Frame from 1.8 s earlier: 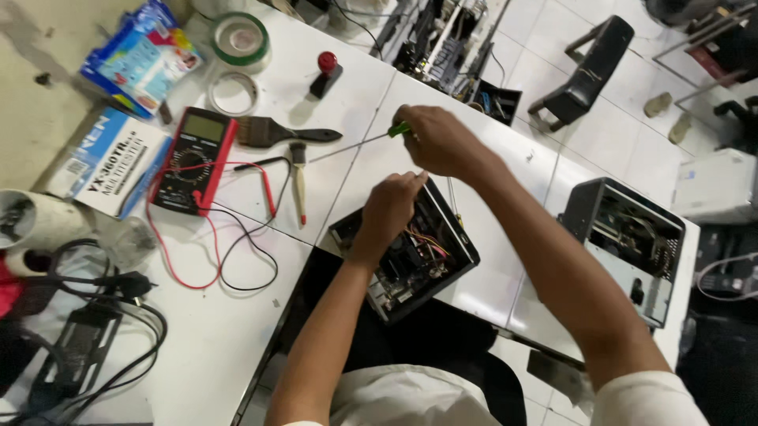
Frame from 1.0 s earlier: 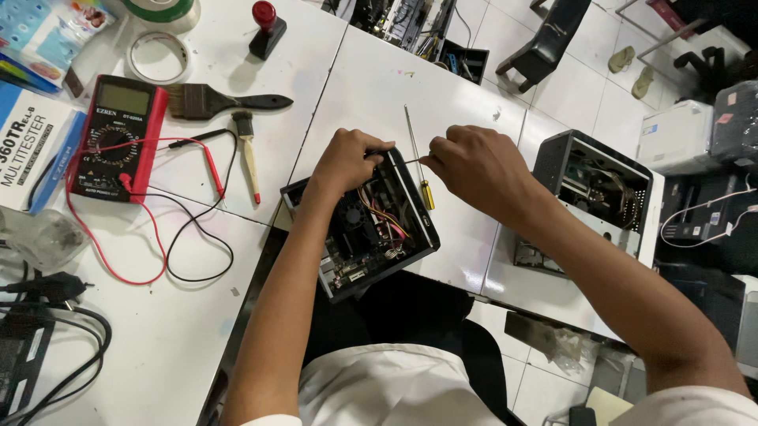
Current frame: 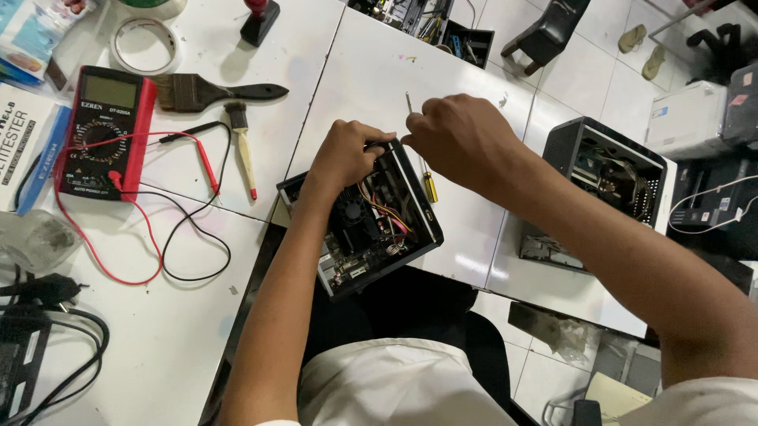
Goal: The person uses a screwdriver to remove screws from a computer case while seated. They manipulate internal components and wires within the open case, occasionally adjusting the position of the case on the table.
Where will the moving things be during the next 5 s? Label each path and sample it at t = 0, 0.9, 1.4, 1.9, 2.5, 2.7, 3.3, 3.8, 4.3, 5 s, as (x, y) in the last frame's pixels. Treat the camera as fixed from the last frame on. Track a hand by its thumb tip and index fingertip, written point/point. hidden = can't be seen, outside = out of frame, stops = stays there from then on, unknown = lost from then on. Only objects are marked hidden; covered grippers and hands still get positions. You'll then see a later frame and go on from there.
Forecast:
green-handled screwdriver: (404, 140) (407, 136) (404, 139) (400, 144) (396, 151) (405, 141) (401, 150) hidden hidden (430, 185)
left hand: (382, 149)/(393, 137) (376, 148)/(397, 136) (378, 150)/(399, 144) (392, 156)/(400, 151) (401, 152)/(401, 148) (403, 152)/(404, 148) (402, 158)/(400, 152) (390, 165)/(387, 157) (393, 167)/(391, 149) (307, 165)/(316, 165)
right hand: (426, 134)/(425, 136) (416, 130)/(433, 138) (423, 122)/(440, 144) (413, 139)/(422, 154) (413, 142)/(418, 145) (411, 126)/(412, 126) (417, 155)/(419, 154) (424, 174)/(416, 173) (429, 156)/(420, 159) (425, 187)/(422, 181)

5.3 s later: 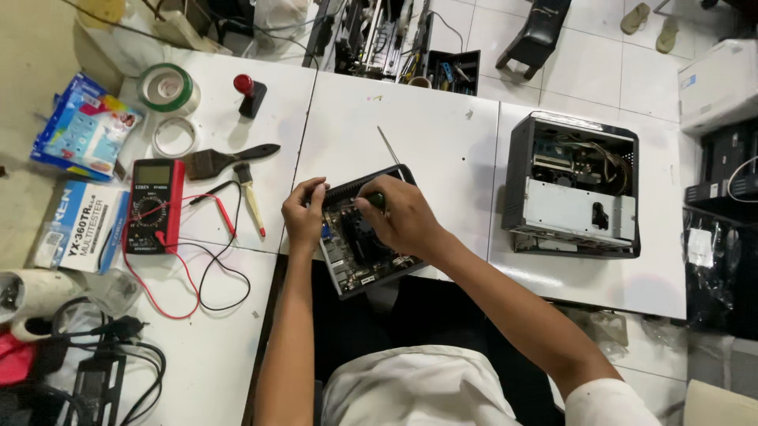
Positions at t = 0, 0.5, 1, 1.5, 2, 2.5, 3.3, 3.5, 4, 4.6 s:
small open black computer case: (370, 231) (380, 230) (381, 229) (381, 229) (381, 229) (382, 229) (382, 229) (379, 228) (380, 229) (386, 229)
green-handled screwdriver: (373, 199) (366, 177) (350, 188) (340, 197) (342, 193) (343, 193) (339, 189) (332, 208) hidden hidden
right hand: (358, 197)/(357, 201) (354, 179)/(356, 180) (341, 189)/(344, 188) (332, 206)/(333, 196) (334, 203)/(337, 196) (336, 201)/(338, 193) (330, 198)/(328, 183) (326, 216)/(322, 194) (353, 189)/(362, 193) (347, 174)/(356, 175)

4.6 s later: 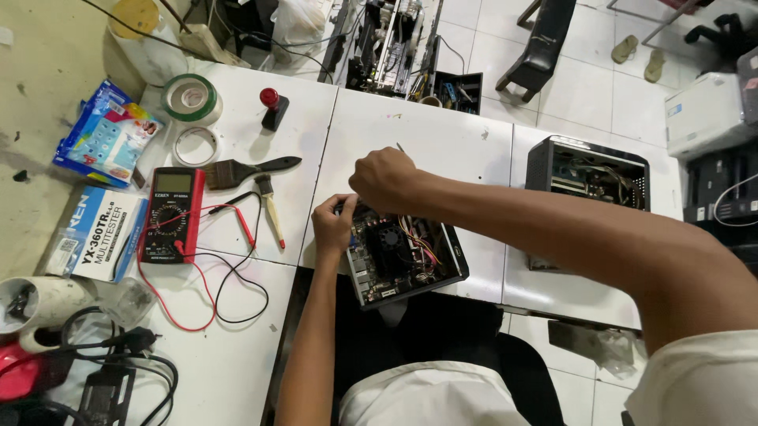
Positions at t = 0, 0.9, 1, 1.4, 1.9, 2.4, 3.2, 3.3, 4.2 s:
small open black computer case: (403, 246) (401, 247) (403, 245) (402, 244) (374, 242) (378, 241) (359, 238) (354, 235) (362, 255)
green-handled screwdriver: hidden hidden hidden hidden (438, 249) (484, 267) (493, 262) (493, 261) (472, 261)
left hand: (352, 195)/(358, 199) (353, 201)/(359, 204) (352, 205)/(359, 207) (356, 194)/(360, 198) (337, 200)/(339, 190) (384, 263)/(396, 237) (399, 254)/(396, 231) (398, 242)/(387, 224) (365, 229)/(345, 217)
right hand: (370, 191)/(379, 192) (362, 198)/(375, 209) (362, 198)/(373, 212) (391, 215)/(388, 215) (437, 261)/(434, 247) (481, 264)/(477, 264) (500, 262)/(488, 265) (500, 261)/(488, 262) (472, 260)/(466, 262)

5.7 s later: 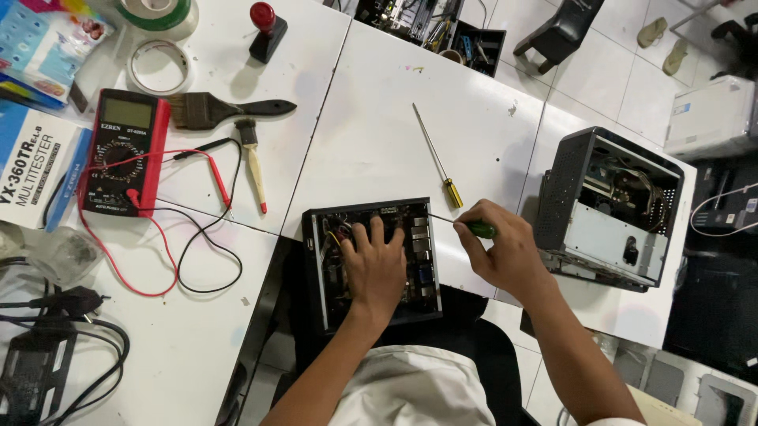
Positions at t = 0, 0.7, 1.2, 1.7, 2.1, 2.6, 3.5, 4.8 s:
small open black computer case: (372, 264) (374, 262) (373, 263) (373, 261) (374, 259) (380, 258) (379, 257) (382, 243)
green-handled screwdriver: (462, 225) (463, 215) (463, 216) (460, 205) (448, 197) (450, 194) (453, 201) (436, 187)
left hand: (402, 251)/(396, 235) (404, 247)/(396, 233) (403, 246)/(395, 232) (404, 246)/(397, 232) (403, 244)/(398, 231) (401, 241)/(401, 231) (405, 244)/(403, 232) (408, 228)/(403, 218)
right hand: (458, 220)/(458, 226) (457, 211)/(459, 217) (460, 212)/(461, 218) (449, 193)/(458, 205) (465, 188)/(480, 206) (476, 184)/(493, 202) (468, 195)/(492, 202) (447, 187)/(440, 172)

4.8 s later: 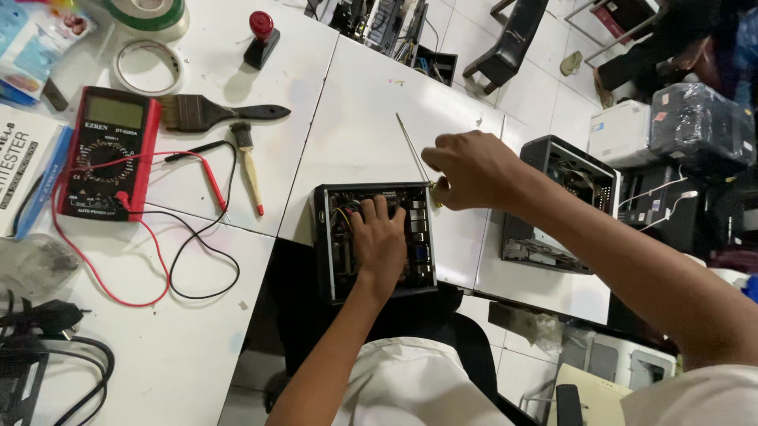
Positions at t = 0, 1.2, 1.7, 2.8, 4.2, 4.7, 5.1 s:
small open black computer case: (374, 243) (376, 237) (377, 237) (373, 228) (382, 232) (398, 218) (385, 221)
green-handled screwdriver: (434, 185) hidden hidden hidden (453, 229) (489, 245) (497, 253)
left hand: (398, 227)/(393, 218) (400, 223)/(393, 211) (400, 217)/(392, 214) (399, 246)/(386, 195) (380, 262)/(374, 228) (343, 202)/(329, 164) (393, 248)/(405, 204)
right hand: (443, 185)/(436, 172) (448, 158)/(453, 170) (461, 165)/(467, 177) (410, 209)/(412, 221) (460, 246)/(450, 230) (494, 251)/(491, 242) (498, 255)/(500, 248)

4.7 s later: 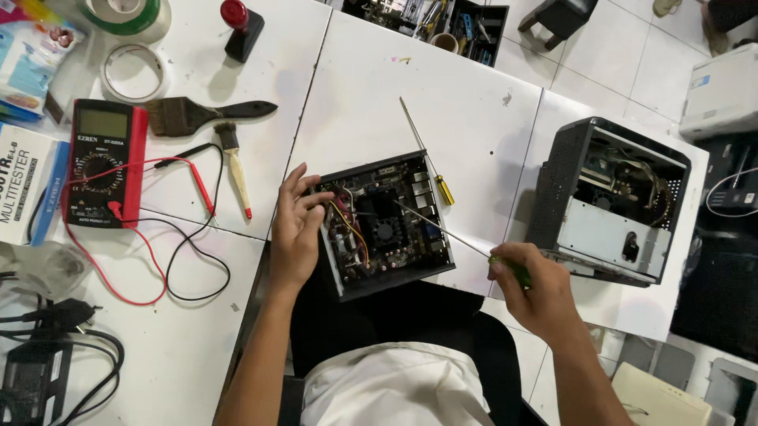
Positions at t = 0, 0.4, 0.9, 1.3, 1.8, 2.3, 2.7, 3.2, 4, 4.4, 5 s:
small open black computer case: (381, 225) (375, 223) (371, 220) (370, 219) (371, 223) (365, 234) stops
green-handled screwdriver: (488, 257) (493, 270) (498, 263) (485, 262) (487, 246) (489, 245) (480, 234) (470, 227) (469, 215) (465, 193) (449, 191)
left hand: (317, 210)/(302, 167) (386, 252)/(398, 205) (383, 247)/(352, 201) (397, 274)/(375, 240) (395, 242)/(401, 219) (404, 238)/(393, 218) (402, 223)/(402, 208) (397, 217)/(399, 205) (390, 218)/(395, 199) (388, 219)/(396, 201) (388, 215)/(384, 206)
right hand: (495, 264)/(491, 254) (494, 272)/(497, 265) (502, 268)/(498, 259) (490, 268)/(485, 258) (492, 252)/(487, 245) (491, 246)/(487, 241) (478, 234)/(476, 230) (468, 228)/(467, 224) (463, 216)/(466, 212) (470, 196)/(470, 188) (469, 186)/(473, 195)

